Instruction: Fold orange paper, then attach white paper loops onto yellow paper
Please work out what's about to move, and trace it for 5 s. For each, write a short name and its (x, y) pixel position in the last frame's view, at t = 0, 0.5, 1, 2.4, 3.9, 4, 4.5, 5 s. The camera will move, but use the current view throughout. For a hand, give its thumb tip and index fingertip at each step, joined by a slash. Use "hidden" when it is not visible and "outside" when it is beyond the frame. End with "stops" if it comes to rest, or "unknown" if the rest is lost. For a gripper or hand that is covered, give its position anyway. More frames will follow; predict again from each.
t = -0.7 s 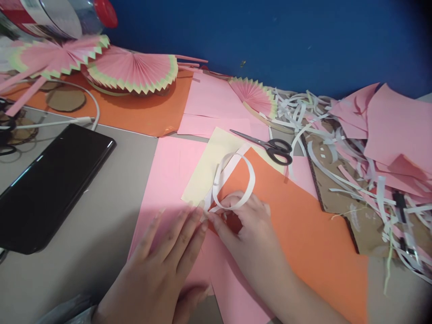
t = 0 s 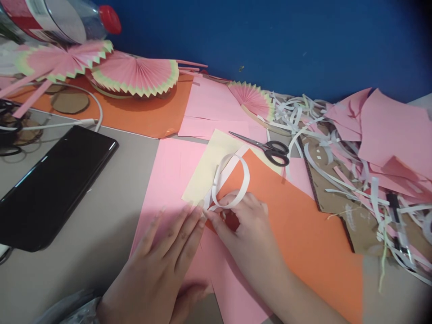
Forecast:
white paper strip: (246, 182) (246, 180) (237, 178) (238, 178) (266, 209) stops
left hand: (209, 281)/(208, 224) (207, 277)/(209, 222) (207, 279)/(208, 222) (209, 282)/(209, 226) (217, 277)/(208, 217) (218, 277)/(210, 217) (216, 275)/(210, 218) (212, 276)/(211, 218)
right hand: (212, 210)/(215, 214) (216, 209)/(214, 215) (216, 214)/(214, 216) (224, 205)/(214, 205) (221, 196)/(222, 204) (223, 197)/(226, 204) (224, 196)/(226, 203) (221, 194)/(228, 204)

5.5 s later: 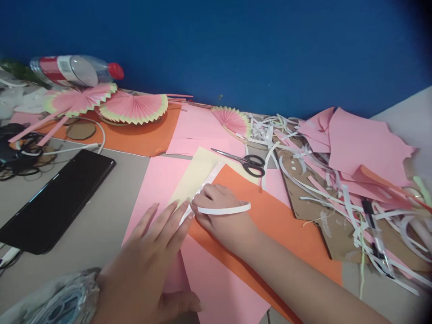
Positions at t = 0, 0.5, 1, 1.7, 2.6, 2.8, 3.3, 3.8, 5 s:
white paper strip: (233, 211) (232, 202) (237, 198) (240, 201) (236, 194) (236, 193) (234, 190) (230, 183) (232, 179)
left hand: (199, 289)/(193, 216) (196, 260)/(197, 217) (183, 240)/(194, 211) (184, 240)/(195, 214) unknown
right hand: (200, 204)/(203, 211) (200, 205)/(204, 211) (207, 201)/(209, 206) (202, 198)/(208, 204) (200, 195)/(204, 201) (200, 194)/(204, 201) (201, 194)/(205, 200) (201, 191)/(205, 197) (204, 188)/(206, 193)

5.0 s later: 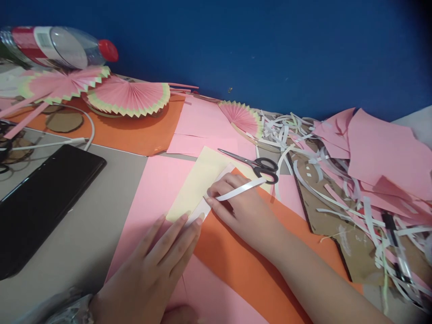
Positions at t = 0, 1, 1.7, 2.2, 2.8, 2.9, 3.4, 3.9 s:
white paper strip: (244, 187) (240, 182) (242, 180) (241, 178) (243, 181) (244, 181) (246, 184) (242, 174)
right hand: (211, 196)/(212, 202) (210, 197)/(215, 201) (212, 193)/(218, 195) (214, 191)/(219, 195) (218, 192)/(220, 196) (218, 192)/(220, 196) (226, 185)/(217, 194) (226, 181)/(219, 194)

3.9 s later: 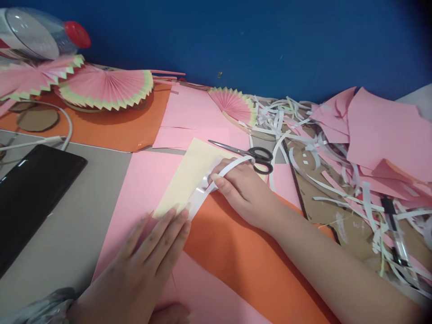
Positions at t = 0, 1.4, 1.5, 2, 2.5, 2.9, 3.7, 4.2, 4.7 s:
white paper strip: (231, 166) (234, 164) (234, 164) (232, 166) (230, 165) (233, 167) (225, 177) (226, 168) (238, 188)
orange paper sheet: (254, 255) (283, 275) (282, 274) (278, 270) (277, 268) (277, 268) (278, 281) (267, 276) (259, 269)
left hand: (191, 302)/(192, 230) (214, 209)/(198, 205) (214, 208)/(198, 205) (211, 208)/(199, 204) (215, 209)/(199, 204) (213, 209)/(198, 204) (203, 275)/(204, 214) (217, 288)/(198, 220) (213, 295)/(211, 218)
right hand: (213, 175)/(208, 188) (227, 184)/(224, 195) (228, 182)/(225, 194) (224, 198)/(224, 197) (227, 180)/(220, 191) (232, 179)/(218, 191) (212, 190)/(217, 207) (203, 198)/(211, 207) (204, 199)/(212, 207)

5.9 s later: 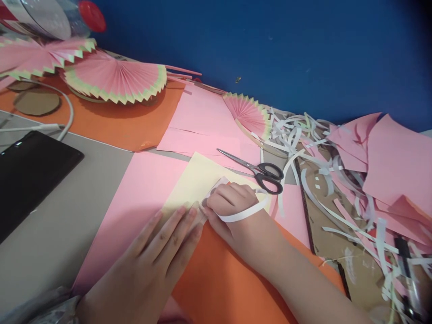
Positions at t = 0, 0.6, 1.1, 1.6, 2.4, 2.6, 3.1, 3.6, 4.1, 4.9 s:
white paper strip: (247, 212) (246, 211) (244, 204) (245, 198) (244, 195) (244, 196) (245, 195) (249, 191) stops
left hand: (200, 295)/(202, 227) (199, 305)/(199, 239) (200, 314)/(198, 239) (200, 318)/(199, 236) (201, 319)/(203, 235) (201, 317)/(201, 236) (202, 323)/(201, 237) (202, 323)/(202, 238) outside/(201, 239) (207, 303)/(213, 230)
right hand: (208, 205)/(210, 214) (208, 205)/(209, 213) (207, 205)/(210, 212) (206, 204)/(214, 205) (208, 200)/(215, 200) (208, 200)/(214, 199) (209, 199)/(214, 199) (210, 198)/(216, 194) (215, 192)/(217, 190) (224, 189)/(215, 193)

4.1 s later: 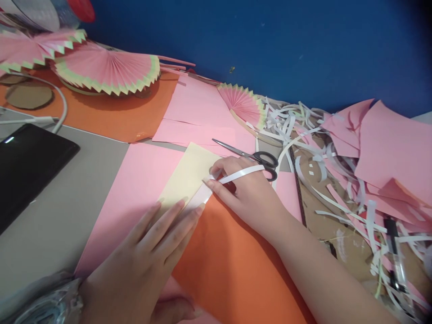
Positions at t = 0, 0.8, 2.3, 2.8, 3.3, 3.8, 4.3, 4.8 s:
white paper strip: (242, 173) (242, 174) (241, 184) (245, 185) (242, 173) (234, 180) (229, 165) (235, 176)
yellow paper sheet: (188, 170) (188, 170) (186, 177) (187, 177) (186, 177) (182, 179) (181, 185) (183, 185)
orange paper sheet: (243, 272) (243, 272) (242, 279) (243, 278) (242, 281) (241, 294) (246, 312) (242, 296)
left hand: (201, 300)/(198, 224) (205, 280)/(209, 214) (208, 278)/(208, 212) (207, 277)/(207, 211) (207, 278)/(208, 212) (204, 282)/(208, 215) (199, 296)/(205, 225) (211, 309)/(209, 220)
right hand: (210, 179)/(212, 177) (218, 174)/(210, 179) (210, 188)/(213, 192) (214, 187)/(205, 189) (213, 187)/(214, 186) (213, 191)/(200, 192) (204, 193)/(212, 195) (209, 197)/(209, 196)

